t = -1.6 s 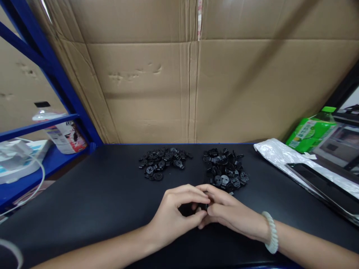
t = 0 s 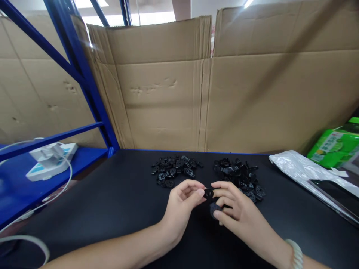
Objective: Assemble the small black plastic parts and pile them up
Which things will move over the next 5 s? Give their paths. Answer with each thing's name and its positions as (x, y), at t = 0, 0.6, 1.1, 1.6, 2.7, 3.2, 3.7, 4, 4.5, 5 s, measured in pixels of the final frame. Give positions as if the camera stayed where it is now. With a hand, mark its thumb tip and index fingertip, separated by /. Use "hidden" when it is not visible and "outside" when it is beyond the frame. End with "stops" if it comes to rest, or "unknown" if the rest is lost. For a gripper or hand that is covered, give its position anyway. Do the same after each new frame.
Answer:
small black plastic part: hidden hidden (192, 191) (216, 210) (220, 227) (219, 198) (235, 187) hidden hidden hidden
small black plastic part: hidden hidden hidden hidden (196, 191) (196, 193) (196, 195) (218, 210) (221, 225) (221, 213)
left hand: (205, 191)/(204, 188) (211, 212)/(202, 182) (198, 193)/(202, 186) (218, 218)/(223, 206) (224, 233)/(236, 234) (210, 202)/(214, 192) (199, 198)/(205, 191) (217, 215)/(223, 207) (220, 229)/(232, 228) (210, 207)/(217, 205)
right hand: (213, 212)/(210, 188) (243, 171)/(237, 158) (225, 218)/(215, 219) (221, 212)/(210, 202) (225, 230)/(204, 216) (229, 211)/(214, 188) (239, 186)/(228, 174) (220, 218)/(212, 205) (227, 231)/(214, 225) (218, 223)/(203, 208)

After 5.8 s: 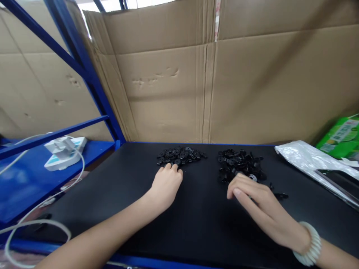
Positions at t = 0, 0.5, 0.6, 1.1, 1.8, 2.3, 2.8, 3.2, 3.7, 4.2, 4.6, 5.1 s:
small black plastic part: hidden (208, 192) (213, 200) (218, 199) (223, 207) (225, 216) (220, 198) hidden hidden hidden hidden hidden
pile of flat black plastic parts: (179, 156) (179, 156) (179, 156) (179, 156) (179, 156) (179, 156) (179, 156) (179, 156) (175, 161) (181, 156) (181, 166) (186, 162)
left hand: (168, 179)/(177, 179) (209, 196)/(217, 191) (214, 204)/(221, 203) (217, 207)/(216, 209) (226, 216)/(232, 203) (227, 225)/(237, 218) (215, 194)/(220, 186) (182, 158)/(184, 152) (166, 150)/(165, 145) (183, 156)/(181, 151) (179, 151)/(176, 147) (184, 205)/(190, 191)
right hand: (234, 191)/(233, 204) (218, 203)/(206, 192) (217, 204)/(206, 196) (218, 194)/(215, 202) (226, 216)/(214, 196) (236, 230)/(212, 204) (229, 217)/(209, 187) (254, 167)/(243, 151) (192, 168)/(188, 156) (181, 158)/(184, 152) (181, 156)/(181, 149) (217, 225)/(206, 218)

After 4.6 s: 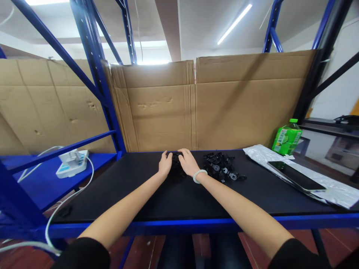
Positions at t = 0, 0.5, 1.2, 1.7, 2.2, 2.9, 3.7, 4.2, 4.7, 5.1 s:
small black plastic part: hidden hidden (195, 178) (202, 175) (204, 181) (202, 172) hidden hidden hidden hidden
small black plastic part: hidden hidden hidden hidden hidden hidden (184, 168) (198, 171) (201, 173) (204, 179)
left hand: (174, 155)/(171, 152) (179, 189)/(183, 180) (193, 183)/(199, 177) (204, 179)/(206, 174) (205, 185)/(208, 181) (197, 170)/(199, 169) (185, 172)/(185, 169) (197, 173)/(196, 173) (201, 176)/(203, 169) (207, 185)/(210, 175)
right hand: (176, 156)/(176, 151) (200, 191)/(193, 188) (203, 185)/(200, 174) (202, 178)/(197, 182) (204, 187)/(197, 180) (204, 180)/(195, 169) (212, 171)/(204, 167) (201, 176)/(199, 173) (203, 174)/(201, 176) (205, 183)/(197, 176)

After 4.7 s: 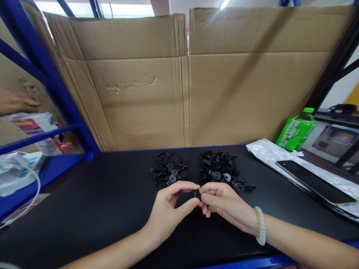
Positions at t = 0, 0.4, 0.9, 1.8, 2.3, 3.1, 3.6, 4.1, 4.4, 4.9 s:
small black plastic part: (197, 194) (203, 207) (207, 215) (204, 211) (202, 206) (201, 196) hidden hidden hidden hidden
small black plastic part: hidden hidden hidden hidden hidden hidden hidden (192, 195) (200, 198) (204, 211)
left hand: (198, 200)/(201, 189) (207, 215)/(212, 201) (212, 222)/(218, 213) (204, 218)/(211, 209) (200, 204)/(207, 200) (189, 189)/(192, 197) (196, 204)/(199, 188) (194, 198)/(198, 190) (201, 203)/(206, 194) (205, 214)/(214, 209)
right hand: (200, 197)/(198, 197) (205, 215)/(192, 200) (209, 227)/(187, 205) (214, 225)/(189, 206) (208, 218)/(188, 193) (204, 201)/(199, 188) (231, 172)/(223, 171) (211, 192)/(210, 196) (202, 202)/(196, 198) (204, 219)/(195, 210)

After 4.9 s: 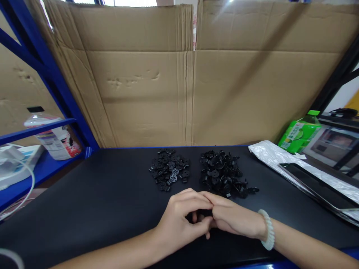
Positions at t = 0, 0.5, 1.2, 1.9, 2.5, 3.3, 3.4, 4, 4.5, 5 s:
small black plastic part: (208, 213) (205, 209) (221, 177) hidden hidden hidden hidden hidden hidden hidden
small black plastic part: hidden hidden hidden hidden hidden (200, 204) (201, 208) (206, 214) (208, 218) (208, 217)
left hand: (208, 216)/(217, 210) (209, 208)/(214, 210) (188, 189)/(192, 181) (177, 192)/(175, 200) (187, 177)/(191, 177) (206, 214)/(207, 197) (207, 218)/(208, 201) (209, 223)/(216, 212) (214, 226)/(218, 215) (213, 223)/(219, 212)
right hand: (207, 221)/(199, 211) (210, 218)/(201, 208) (224, 185)/(219, 172) (229, 184)/(219, 180) (214, 211)/(202, 212) (202, 207)/(202, 207) (202, 212)/(203, 208) (205, 222)/(196, 208) (212, 227)/(195, 212) (214, 231)/(192, 210)

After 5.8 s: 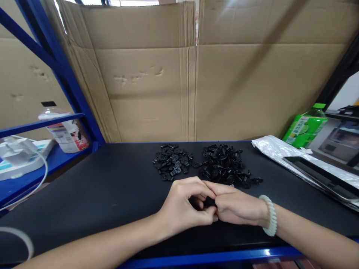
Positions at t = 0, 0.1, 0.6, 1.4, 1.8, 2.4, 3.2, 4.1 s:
small black plastic part: hidden hidden hidden hidden (203, 185) (210, 202) (209, 172) hidden
left hand: (210, 209)/(217, 202) (205, 202)/(213, 196) (184, 174)/(189, 165) (190, 187)/(184, 190) (202, 191)/(209, 184) (210, 206)/(221, 203) (197, 175)/(201, 172) (192, 182)/(198, 175)
right hand: (220, 214)/(204, 198) (220, 212)/(203, 194) (236, 167)/(228, 154) (221, 180)/(211, 180) (208, 188)/(206, 182) (214, 213)/(203, 201) (221, 183)/(214, 172) (215, 194)/(203, 195)

